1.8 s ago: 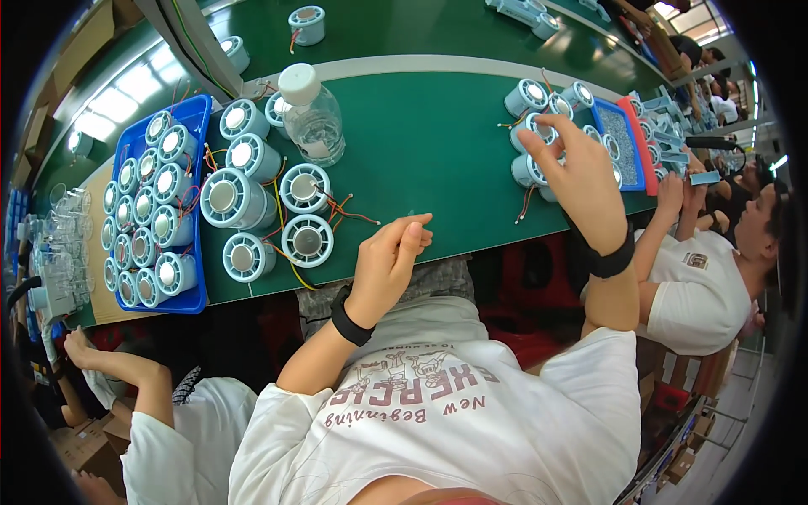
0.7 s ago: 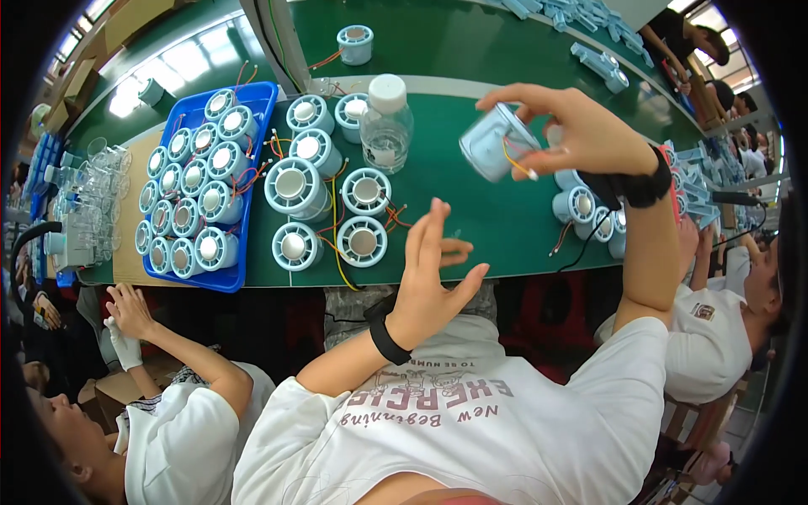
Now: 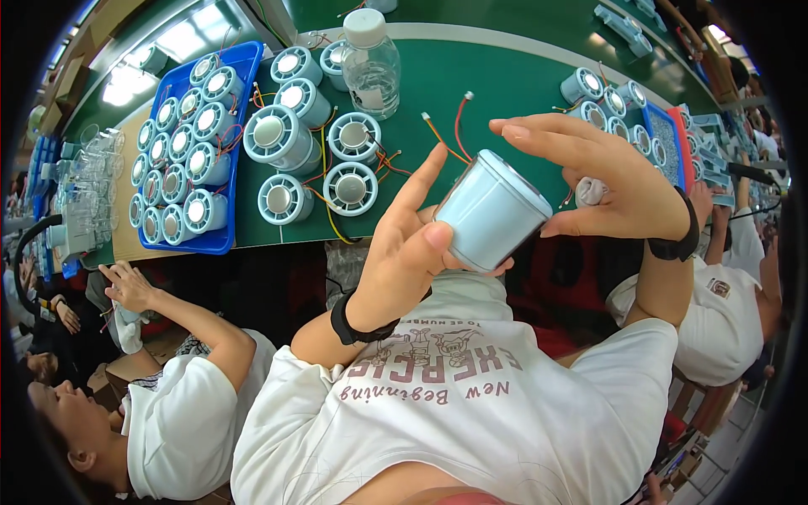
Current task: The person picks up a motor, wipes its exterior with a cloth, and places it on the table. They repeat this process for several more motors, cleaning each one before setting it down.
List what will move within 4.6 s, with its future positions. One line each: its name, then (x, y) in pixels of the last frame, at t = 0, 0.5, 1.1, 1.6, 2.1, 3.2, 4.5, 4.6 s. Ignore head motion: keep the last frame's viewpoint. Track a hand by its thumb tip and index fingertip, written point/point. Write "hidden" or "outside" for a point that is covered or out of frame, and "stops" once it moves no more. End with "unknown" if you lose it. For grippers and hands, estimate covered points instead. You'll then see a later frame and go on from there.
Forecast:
light blue motor with wires: (492, 211) (487, 158) (553, 71) stops
light blue motor with wires: outside outside outside outside (499, 152) (521, 199) (557, 102) (557, 102)
light blue motor with wires: (350, 188) (350, 188) (350, 188) (350, 188) (350, 188) (350, 188) (358, 203) (362, 205)
white cloth: (591, 192) (554, 150) hidden hidden (570, 146) (570, 195) (520, 152) (512, 152)
left hand: (447, 218)/(451, 148) (436, 163)/(458, 152) (468, 195)/(472, 168) (468, 205)/(481, 191) (485, 206)/(464, 147) (457, 187)/(495, 199) (375, 213)/(326, 180) (374, 215)/(328, 180)
right hand: (544, 237)/(501, 146) (527, 182)/(496, 119) (536, 53)/(533, 18) (467, 13)/outside (520, 170)/(497, 121) (530, 246)/(504, 148) (519, 161)/(508, 129) (514, 164)/(504, 131)

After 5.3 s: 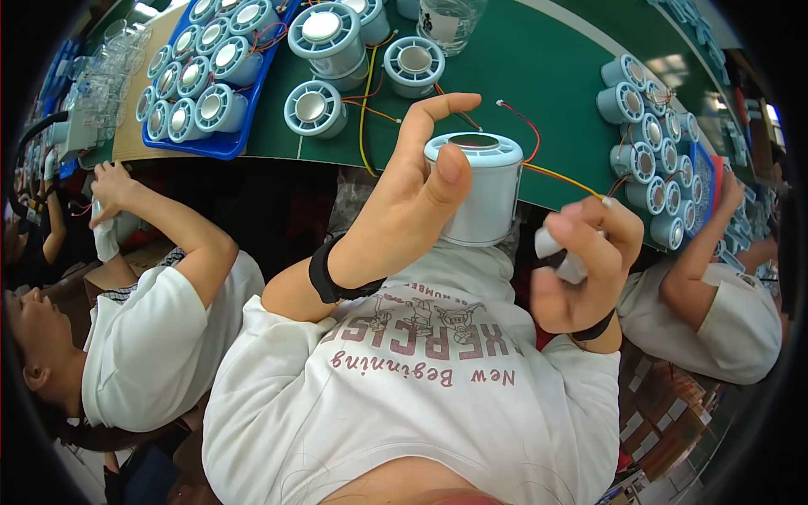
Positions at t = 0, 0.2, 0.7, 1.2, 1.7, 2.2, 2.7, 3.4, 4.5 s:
light blue motor with wires: (475, 187) (492, 196) (496, 151) (490, 147) (493, 126) (486, 101) (516, 140) (492, 167) (468, 76)
white cloth: (559, 254) (566, 217) (564, 213) (521, 152) (524, 149) (524, 140) (568, 173) (547, 180) hidden
left hand: (439, 152)/(470, 111) (461, 168)/(476, 110) (511, 139)/(511, 123) (506, 122)/(516, 120) (498, 95)/(526, 105) (492, 77)/(520, 85) (540, 130)/(541, 122) (498, 208)/(458, 115) (184, 51)/(137, 76)
right hand: (523, 255)/(545, 218) (531, 219)/(534, 166) (546, 226)/(558, 201) (520, 171)/(525, 149) (526, 156)/(552, 137) (511, 143)/(518, 123) (587, 178)/(580, 139) (488, 199)/(512, 140) (588, 12)/(601, 6)

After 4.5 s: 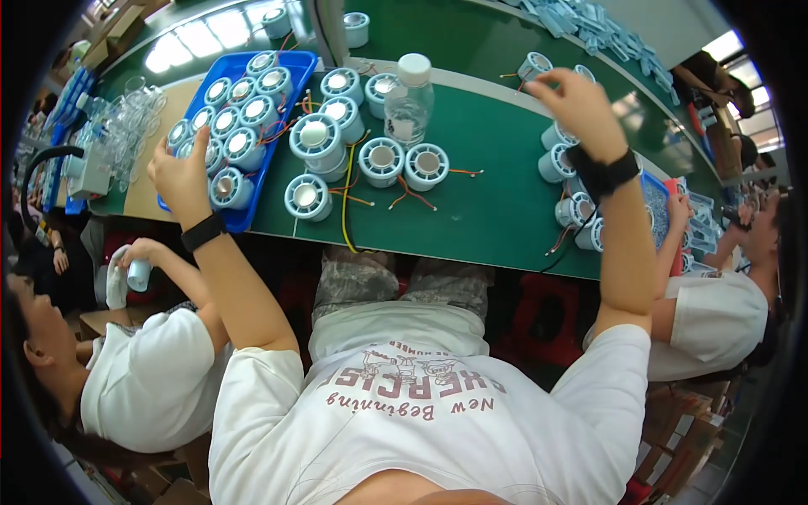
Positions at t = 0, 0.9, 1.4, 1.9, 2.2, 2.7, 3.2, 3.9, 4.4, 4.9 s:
light blue motor with wires: (582, 76) (605, 78) (559, 181) (562, 195) (620, 124) (616, 150) stops
light blue motor with wires: (535, 67) (535, 67) (535, 67) (535, 67) (535, 67) (535, 67) (632, 125) (584, 163) (532, 203) (546, 132)
white cloth: hidden hidden (636, 192) (613, 205) hidden hidden hidden (628, 180) (609, 207) hidden
left hand: (208, 124)/(165, 134) (491, 220)/(509, 207) (521, 182)/(532, 171) (533, 247)/(538, 165) (524, 233)/(546, 198) (489, 252)/(503, 244) (480, 245)/(497, 242) (515, 209)/(539, 200) (510, 248)/(500, 174) (498, 239)/(500, 195)
right hand: (529, 93)/(543, 83) (604, 88)/(596, 65) (646, 188)/(586, 120) (591, 213)/(568, 153) (615, 142)/(621, 102) (620, 164)/(609, 131) (625, 134)/(629, 112) (593, 220)/(572, 149) (606, 171)/(568, 129) (542, 154)/(547, 110)

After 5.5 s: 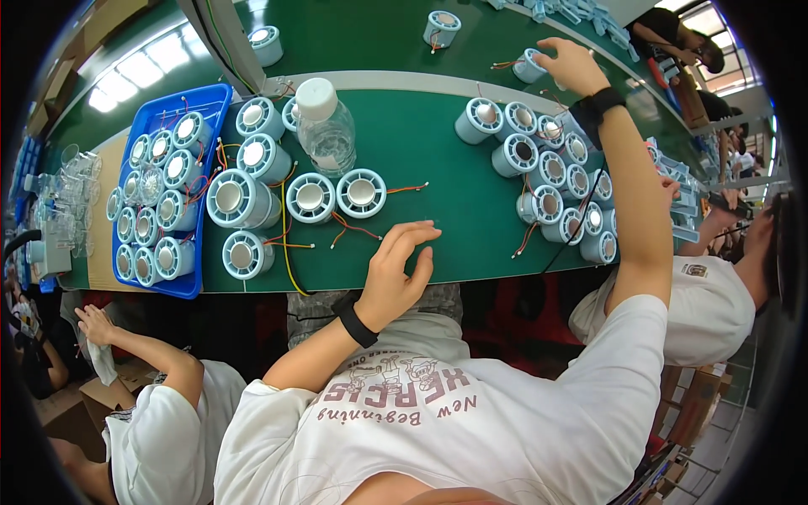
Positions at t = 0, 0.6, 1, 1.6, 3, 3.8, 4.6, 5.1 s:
light blue motor with wires: (530, 66) (531, 56) (446, 255) (429, 289) (476, 156) stops
light blue motor with wires: (441, 29) (441, 29) (441, 29) (441, 29) (553, 64) (441, 259) (505, 217) (505, 195)
white cloth: hidden hidden (531, 228) (529, 251) hidden (544, 264) hidden hidden
left hand: (427, 253)/(437, 236) (433, 262)/(441, 238) (439, 273)/(426, 205) (393, 258)/(448, 238) (409, 263)/(419, 253) (413, 289)/(421, 240) (429, 294)/(442, 275) (421, 272)/(430, 256)
right hand: (528, 64)/(533, 37) (547, 81)/(527, 38) (491, 266)/(459, 179) (492, 291)/(434, 209) (547, 67)/(552, 44) (501, 271)/(459, 194) (509, 244)/(505, 191) (521, 173)/(526, 134)

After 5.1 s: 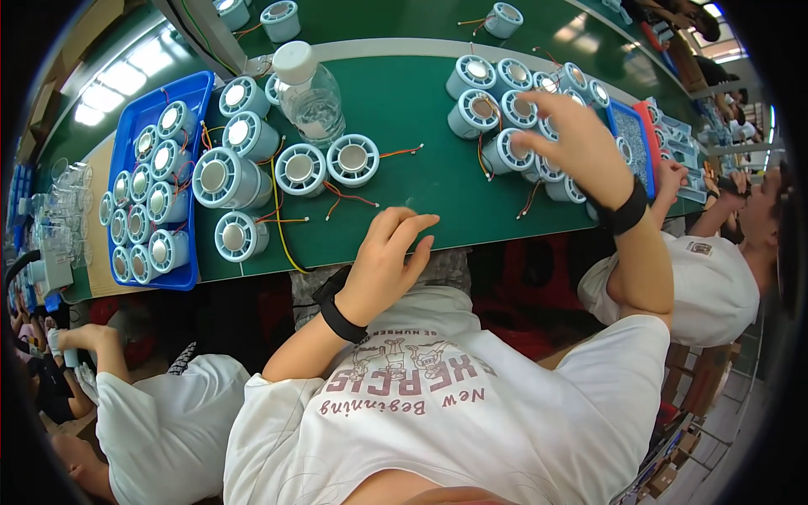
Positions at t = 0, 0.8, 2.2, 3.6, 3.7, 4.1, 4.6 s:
light blue motor with wires: (502, 19) (488, 14) (477, 159) hidden hidden (460, 168) (460, 168)
light blue motor with wires: (280, 20) (280, 20) hidden (408, 197) (406, 215) (385, 236) (388, 244)
white cloth: hidden hidden hidden (518, 148) (509, 172) (500, 176) (498, 189)
left hand: (426, 239)/(434, 220) (412, 233)/(423, 218) (389, 235)/(390, 210) (419, 249)/(373, 199) (419, 253)/(363, 199) (407, 284)/(366, 201) (347, 223)/(427, 228)
right hand: (524, 130)/(527, 90) (514, 44)/(487, 6) (477, 182)/(497, 141) (490, 217)/(407, 137) (483, 251)/(410, 161) (469, 254)/(389, 142) (477, 243)/(394, 168)

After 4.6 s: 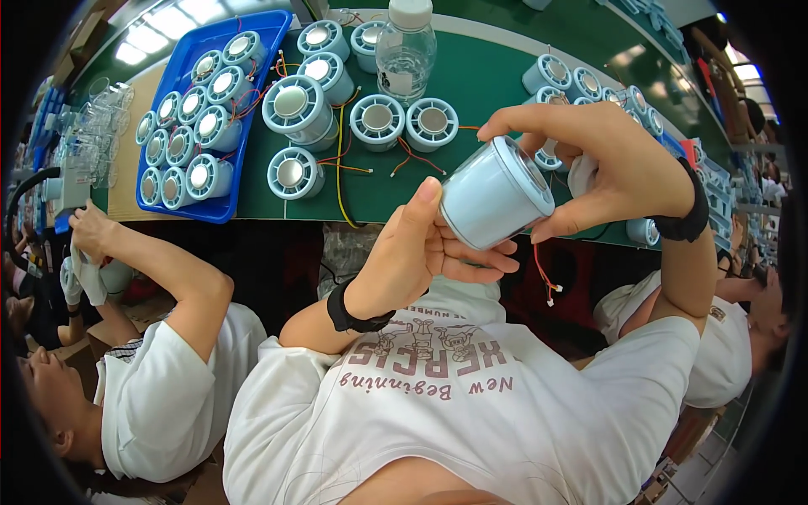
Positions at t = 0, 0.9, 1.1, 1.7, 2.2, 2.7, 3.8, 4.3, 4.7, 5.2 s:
light blue motor with wires: (431, 124) (431, 124) (431, 124) (431, 124) (424, 113) hidden (399, 216) (392, 190) (432, 223) (437, 215)
light blue motor with wires: (496, 193) (499, 64) stops
white cloth: (582, 174) (535, 57) (491, 125) (465, 164) outside (424, 1) (481, 11) (545, 40) (487, 231) (489, 218)
clear plastic bottle with white cap: (405, 52) (405, 52) (405, 52) (405, 52) (405, 52) (409, 57) (444, 60) (426, 65) stops
left hand: (431, 175)/(495, 203) (467, 166)/(449, 114) (474, 163)/(475, 126) (435, 136)/(438, 123) (447, 148)/(468, 115) (464, 158)/(481, 131) (400, 298)/(387, 180) (392, 245)/(388, 157) (442, 304)/(423, 173) (455, 303)/(430, 176)
right hand: (550, 222)/(494, 132) (524, 49)/(499, 13) (516, 140)/(475, 68) (477, 202)/(455, 167) outside (396, 15)/(436, 1) (463, 25)/outside (513, 69)/(514, 38) (492, 243)/(457, 217) (491, 266)/(456, 236)

